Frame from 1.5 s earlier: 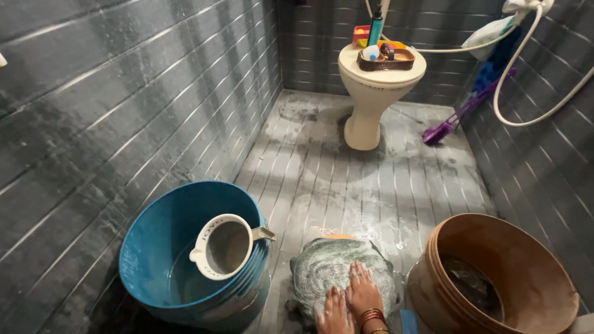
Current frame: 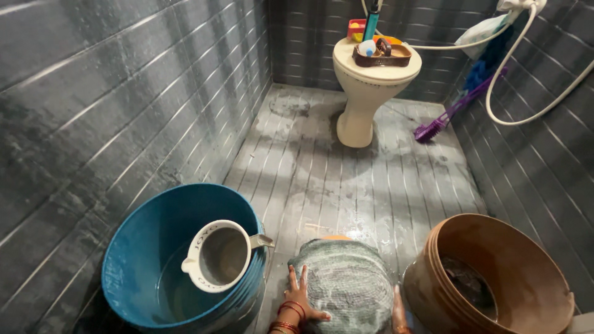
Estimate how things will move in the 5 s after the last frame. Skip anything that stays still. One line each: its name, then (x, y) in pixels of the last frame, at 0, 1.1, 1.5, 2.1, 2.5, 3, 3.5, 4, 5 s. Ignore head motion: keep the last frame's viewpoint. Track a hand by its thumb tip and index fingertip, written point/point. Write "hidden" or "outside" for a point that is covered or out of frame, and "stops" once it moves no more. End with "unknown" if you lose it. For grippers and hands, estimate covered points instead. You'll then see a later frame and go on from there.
dark green cloth: (345, 285) (325, 284) (321, 281) (327, 284) (334, 290) (332, 290) (320, 286) (348, 275) (349, 284)
left hand: (330, 320)/(301, 262) (327, 312)/(300, 261) (327, 315)/(298, 263) (327, 312)/(299, 262) (333, 301)/(314, 267) (330, 275)/(322, 270) (317, 254)/(318, 255) (322, 253)/(323, 248) (320, 313)/(308, 270)
right hand: (375, 282)/(385, 272) (324, 264)/(321, 240) (316, 268)/(315, 248) (330, 288)/(346, 264) (347, 287)/(364, 279) (341, 285)/(351, 267) (346, 273)/(334, 272) (397, 273)/(395, 250) (316, 294)/(313, 274)

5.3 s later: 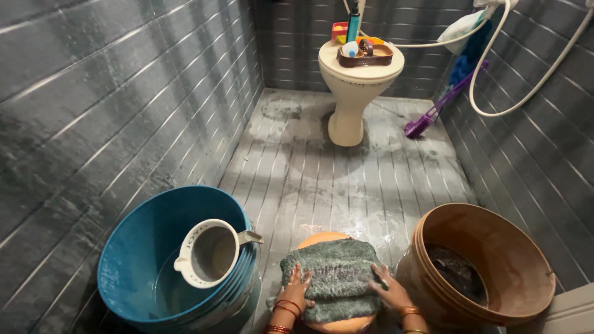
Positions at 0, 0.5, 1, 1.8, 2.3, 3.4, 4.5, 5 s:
dark green cloth: (334, 277) (334, 277) (331, 272) (334, 273) (328, 274) (300, 264) (328, 274) (333, 275)
left hand: (318, 305)/(313, 264) (303, 280)/(295, 266) (317, 310)/(295, 265) (320, 314)/(294, 266) (320, 311)/(293, 265) (292, 248)/(293, 247) (297, 281)/(279, 267) (326, 305)/(300, 264)
right hand: (360, 282)/(363, 254) (372, 253)/(374, 242) (339, 265)/(339, 245) (355, 248)/(368, 232) (340, 258)/(349, 243) (320, 285)/(322, 242) (321, 265)/(322, 264) (354, 260)/(361, 238)

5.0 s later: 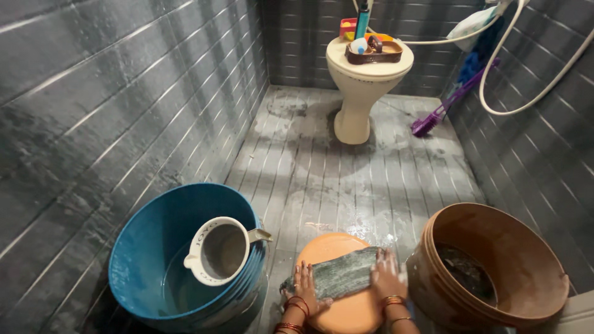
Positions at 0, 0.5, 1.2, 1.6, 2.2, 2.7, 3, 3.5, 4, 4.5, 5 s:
dark green cloth: (342, 275) (340, 273) (343, 272) (336, 273) (346, 272) (348, 270) (342, 274) (339, 277) (355, 274) (368, 233) (340, 279)
left hand: (334, 305)/(308, 263) (329, 306)/(309, 265) (324, 294)/(312, 267) (322, 288)/(309, 261) (324, 290)/(310, 263) (324, 288)/(310, 261) (328, 293)/(309, 263) (326, 295)/(303, 271) (322, 269)/(330, 257) (316, 238)/(324, 231) (333, 304)/(324, 296)
right hand: (363, 260)/(370, 238) (366, 256)/(373, 240) (365, 256)/(372, 238) (342, 264)/(342, 254) (333, 265)/(334, 252) (318, 271)/(322, 251) (373, 257)/(379, 243) (370, 272)/(363, 240) (385, 273)/(376, 256) (420, 233)/(411, 215) (377, 276)/(376, 275)

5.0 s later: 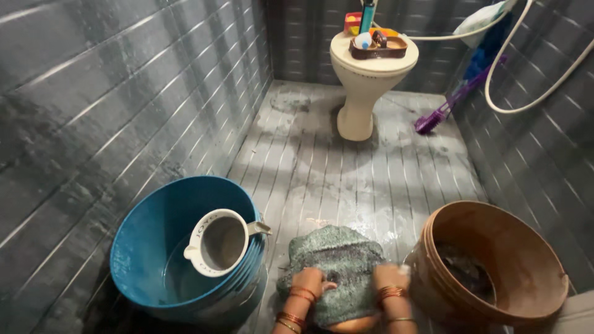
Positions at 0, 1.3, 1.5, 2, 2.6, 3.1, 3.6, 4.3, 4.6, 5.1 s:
dark green cloth: (340, 271) (329, 259) (343, 257) (334, 271) (326, 277) (322, 261) (329, 265) (336, 281) (364, 263) (341, 276)
grey mug with white rim: (221, 242) (221, 242) (221, 242) (221, 242) (215, 238) (169, 248) (209, 224) (329, 226) (320, 225) (321, 206)
left hand: (332, 295)/(323, 287) (314, 291)/(298, 256) (320, 300)/(296, 257) (329, 242)/(326, 239) (195, 218)/(193, 206) (204, 233)/(203, 235) (189, 217)/(192, 222) (308, 215)/(303, 221) (330, 228)/(326, 225) (320, 216)/(315, 220)
right hand: (377, 268)/(376, 267) (337, 232)/(343, 223) (293, 261)/(289, 243) (340, 275)/(346, 253) (329, 277)/(337, 249) (322, 262)/(330, 235) (334, 270)/(341, 243) (344, 266)/(349, 248) (330, 247)/(334, 236) (336, 246)/(340, 242)

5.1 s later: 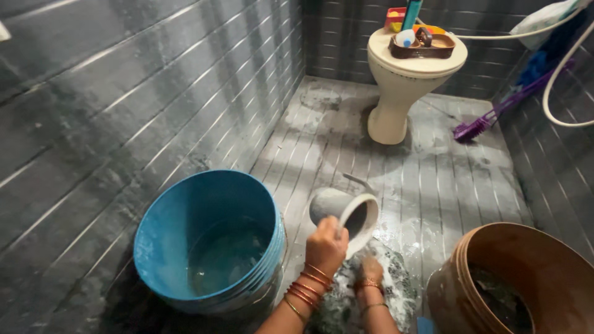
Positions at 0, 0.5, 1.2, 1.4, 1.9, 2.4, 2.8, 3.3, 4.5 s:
dark green cloth: (357, 290) (359, 275) (360, 279) (354, 279) (360, 280) (350, 277) (351, 275) (367, 275) (351, 278)
grey mug with white rim: (345, 217) (296, 186) (300, 198) stops
left hand: (343, 228)/(337, 231) (309, 208)/(314, 208) (329, 275)/(328, 263) (360, 299)/(353, 277) (355, 289)/(344, 264) (328, 282)/(318, 260) (326, 283)/(317, 262) (342, 292)/(319, 262) (383, 319)/(370, 280)
right hand: (356, 258)/(360, 254) (363, 281)/(359, 276) (335, 279)/(343, 260) (367, 274)/(383, 254) (377, 282)/(390, 264) (369, 281)/(389, 268) (365, 267)/(372, 250) (326, 256)/(325, 242) (380, 279)/(396, 257)

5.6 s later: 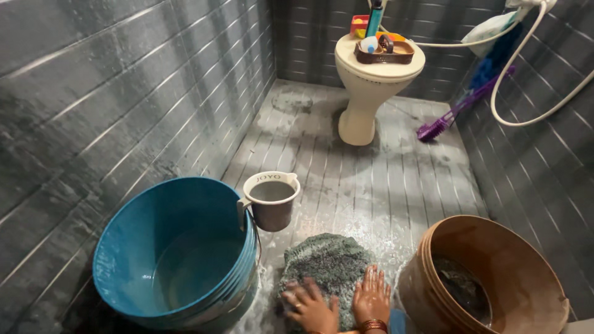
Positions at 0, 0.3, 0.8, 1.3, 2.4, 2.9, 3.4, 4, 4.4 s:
dark green cloth: (330, 276) (335, 277) (333, 285) (334, 288) (329, 287) (325, 287) (319, 285) stops
left hand: (330, 294)/(304, 278) (333, 282)/(325, 255) (311, 282)/(280, 272) (312, 285)/(294, 273) (325, 312)/(308, 265) (329, 332)/(307, 269) (326, 332)/(309, 269) (326, 326)/(307, 270) (325, 326)/(308, 269)
right hand: (358, 280)/(370, 260) (356, 280)/(368, 259) (363, 276)/(392, 273) (368, 280)/(393, 272) (377, 274)/(392, 271) (344, 278)/(355, 258) (319, 279)/(324, 257) (316, 255)/(321, 236) (330, 268)/(350, 250)

